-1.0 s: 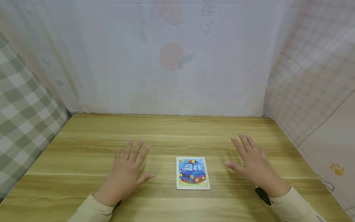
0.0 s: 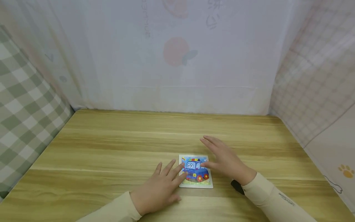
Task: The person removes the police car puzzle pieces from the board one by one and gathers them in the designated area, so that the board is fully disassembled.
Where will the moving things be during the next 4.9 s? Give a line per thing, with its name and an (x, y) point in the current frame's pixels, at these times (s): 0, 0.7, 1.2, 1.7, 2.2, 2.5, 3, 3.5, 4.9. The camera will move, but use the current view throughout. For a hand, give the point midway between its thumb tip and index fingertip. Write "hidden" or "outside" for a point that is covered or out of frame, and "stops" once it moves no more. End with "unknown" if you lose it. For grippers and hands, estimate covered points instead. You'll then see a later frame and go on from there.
blue sky corner puzzle piece with yellow mark: (186, 160) (186, 160) (186, 160) (186, 160) (185, 160) (185, 160) (185, 160) (185, 160) (214, 154)
left hand: (188, 188) (193, 199) (198, 203) (200, 205) (201, 208) (201, 209) unknown
right hand: (204, 153) (192, 158) (189, 161) (188, 163) (189, 164) (189, 164) (189, 163) (188, 162) (217, 153)

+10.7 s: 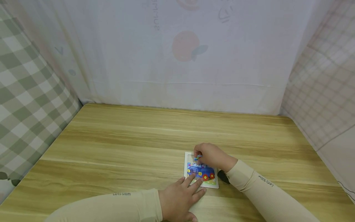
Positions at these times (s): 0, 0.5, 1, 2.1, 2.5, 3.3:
puzzle piece with police light bar: (198, 158) (198, 158) (199, 158) (201, 156) (211, 151) (229, 152)
right hand: (201, 163) (201, 163) (203, 163) (204, 160) (212, 153) (234, 154)

